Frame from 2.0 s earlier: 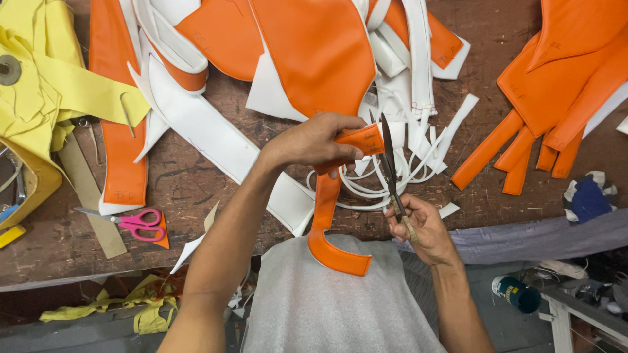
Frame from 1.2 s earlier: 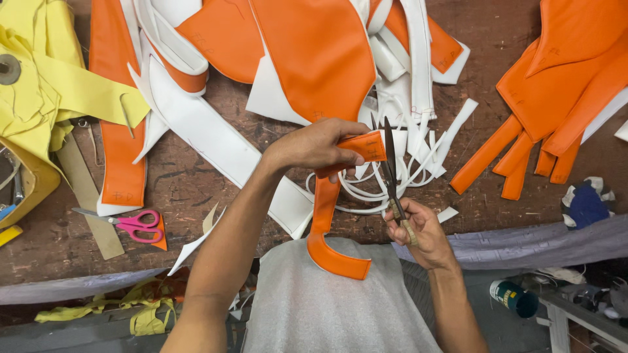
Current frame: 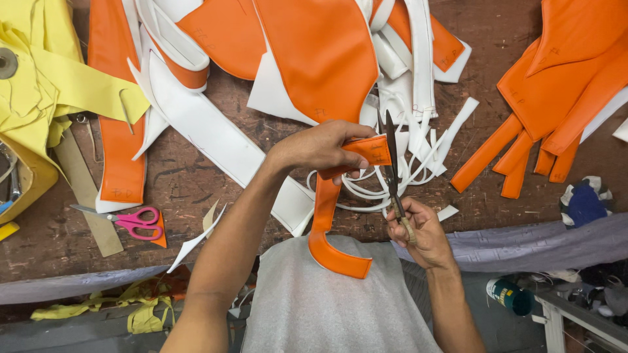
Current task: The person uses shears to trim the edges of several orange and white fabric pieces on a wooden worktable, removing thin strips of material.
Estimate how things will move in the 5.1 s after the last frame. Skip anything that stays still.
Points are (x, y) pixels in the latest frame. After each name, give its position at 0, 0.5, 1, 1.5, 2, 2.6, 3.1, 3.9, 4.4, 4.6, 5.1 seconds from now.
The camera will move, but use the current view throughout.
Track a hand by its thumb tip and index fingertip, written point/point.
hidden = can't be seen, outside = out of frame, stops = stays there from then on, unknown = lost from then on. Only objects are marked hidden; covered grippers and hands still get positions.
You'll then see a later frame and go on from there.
large metal shears: (394, 183) (401, 180) (535, 138) (622, 201) (396, 139) (373, 184) (376, 214) stops
long narrow orange strip: (327, 193) (326, 194) (380, 175) (410, 127) (317, 79) (309, 80) (317, 90) stops
left hand: (366, 164)/(377, 154) (366, 169)/(370, 158) (374, 194)/(381, 172) (310, 113)/(322, 99) (324, 67)/(307, 50) (344, 168)/(350, 159) (350, 177)/(351, 163) (351, 180)/(351, 165) stops
right hand: (395, 229)/(392, 218) (398, 221)/(394, 210) (477, 181)/(497, 171) (603, 183)/(616, 174) (379, 172)/(385, 169) (371, 212)/(371, 211) (389, 252)/(382, 254) (390, 250)/(385, 252) (388, 247)/(383, 252) stops

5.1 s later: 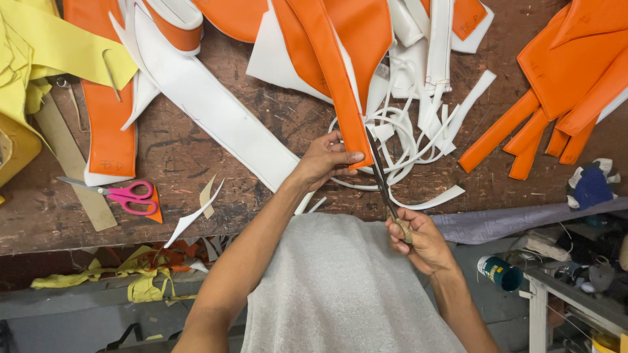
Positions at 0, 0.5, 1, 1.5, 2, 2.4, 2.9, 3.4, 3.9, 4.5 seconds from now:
large metal shears: (383, 184) (382, 181) (382, 178) (379, 176) (378, 172) (378, 174) (376, 170) (376, 170) (375, 168) (374, 164)
long narrow orange strip: (327, 55) (330, 64) (333, 67) (330, 73) (333, 80) (333, 81) (336, 92) (337, 93) (337, 99) (341, 116)
left hand: (360, 155)/(358, 140) (363, 166)/(363, 146) (362, 167)/(363, 149) (355, 143)/(355, 129) (360, 157)/(362, 140) (360, 160)/(362, 143) (363, 172)/(364, 160) (365, 176)/(366, 165) (368, 193)/(372, 184) (367, 199)/(369, 186)
right hand: (392, 226)/(388, 225) (390, 222)/(387, 220) (390, 218)/(388, 217) (387, 217)/(385, 215) (386, 213)/(384, 211) (385, 213)/(384, 211) (383, 207)/(384, 205) (384, 205)/(385, 203) (383, 204)/(383, 202) (383, 202)/(387, 197)

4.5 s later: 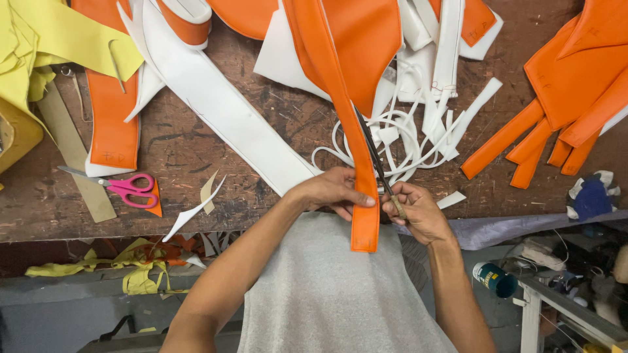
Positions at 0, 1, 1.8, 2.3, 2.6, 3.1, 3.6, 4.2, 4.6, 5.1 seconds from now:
large metal shears: (378, 165) (375, 163) (376, 156) (369, 155) (369, 155) (370, 157) (371, 158) (372, 159) (376, 154) (381, 147)
long narrow orange strip: (346, 114) (348, 115) (341, 107) (344, 111) (343, 112) (344, 112) (345, 114) (351, 126) (358, 133) (359, 143)
left hand: (369, 199)/(371, 186) (359, 149)/(359, 137) (341, 92)/(342, 80) (353, 123)/(351, 106) (353, 125)/(351, 107) (355, 128)/(352, 110) (356, 133)/(356, 114) (361, 150)/(359, 135) (366, 160)/(366, 144) (367, 178)/(369, 161)
right hand: (385, 204)/(389, 199) (381, 198)/(380, 195) (370, 195)/(370, 186) (379, 187)/(368, 191) (378, 189)/(369, 192) (377, 192)/(370, 195) (376, 190)/(371, 193) (375, 191)/(372, 193) (375, 186)/(374, 187) (378, 180)/(377, 180)

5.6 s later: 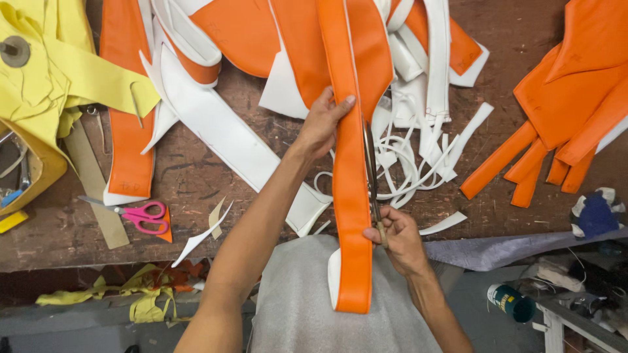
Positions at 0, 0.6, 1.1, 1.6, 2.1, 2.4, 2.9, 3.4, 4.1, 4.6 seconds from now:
large metal shears: (372, 184) (379, 168) (383, 173) (386, 173) (394, 160) (393, 158) (398, 154) (382, 165) stops
long narrow orange strip: (351, 196) (352, 223) (358, 230) (358, 228) (361, 219) (362, 219) (365, 223) (347, 223) (348, 231) (349, 231)
left hand: (352, 99)/(353, 91) (363, 113)/(356, 95) (370, 134)/(361, 117) (370, 95)/(374, 87) (382, 103)/(376, 76) (383, 104)/(377, 77) (386, 114)/(379, 85) (371, 118)/(361, 83) (370, 124)/(361, 91) (370, 127)/(363, 92)
right hand: (367, 230)/(369, 218) (388, 208)/(373, 200) (387, 212)/(376, 209) (385, 213)/(379, 209) (388, 204)/(384, 197) (388, 201)/(386, 195) (392, 196)/(386, 183) (384, 207)/(370, 195) (383, 209)/(371, 195) (378, 205)/(377, 198)

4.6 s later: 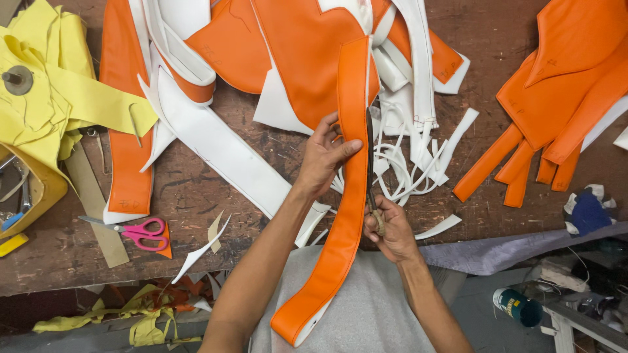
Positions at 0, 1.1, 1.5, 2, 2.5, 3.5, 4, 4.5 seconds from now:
large metal shears: (370, 176) (381, 168) (384, 167) (390, 166) (394, 176) (405, 160) (569, 92) (494, 114)
long narrow orange strip: (342, 243) (343, 251) (343, 254) (349, 254) (349, 259) (357, 213) (506, 126) (521, 112)
curved orange strip with wide white border: (190, 76) (190, 76) (190, 76) (190, 76) (190, 76) (190, 76) (190, 76) (176, 79)
left hand: (356, 143)/(348, 113) (366, 155)/(364, 136) (369, 170)/(369, 151) (372, 188)/(373, 170) (373, 192)/(374, 173) (367, 115)/(356, 110) (377, 109)/(358, 88) (237, 111)/(211, 86)
right hand: (369, 217)/(368, 211) (376, 209)/(376, 202) (379, 206)/(379, 199) (383, 205)/(385, 195) (385, 201)/(389, 193) (371, 187)/(385, 181) (497, 134)/(510, 136) unknown

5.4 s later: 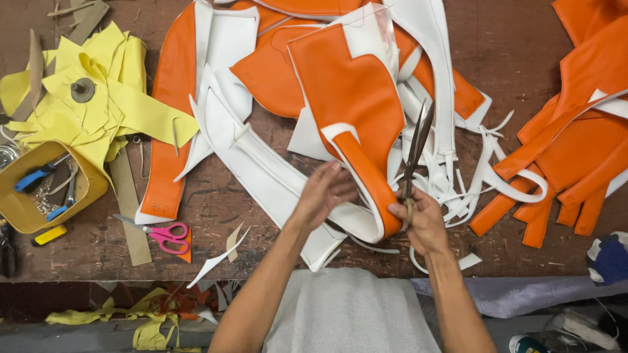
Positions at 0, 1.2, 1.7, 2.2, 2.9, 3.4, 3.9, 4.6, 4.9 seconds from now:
large metal shears: (409, 169) (388, 211) (389, 211) (389, 213) (388, 218) (391, 215) (470, 176) (563, 193) (413, 176)
curved orange strip with wide white border: (371, 191) (299, 217) (297, 216) (293, 214) (288, 214) (292, 220) (328, 248) (429, 56) (345, 74)
left hand: (343, 171)/(346, 169) (355, 178)/(364, 147) (359, 180)/(370, 144) (356, 177)/(361, 149) (356, 181)/(355, 173) (365, 202)/(365, 192) (372, 254)/(375, 226) unknown
right hand: (392, 206)/(395, 196) (395, 261)/(391, 252) (397, 258)/(392, 254) (397, 258)/(392, 255) (395, 265)/(392, 260) (393, 262)/(390, 256) (439, 215)/(449, 207) (509, 225)/(517, 212) (394, 204)/(399, 198)

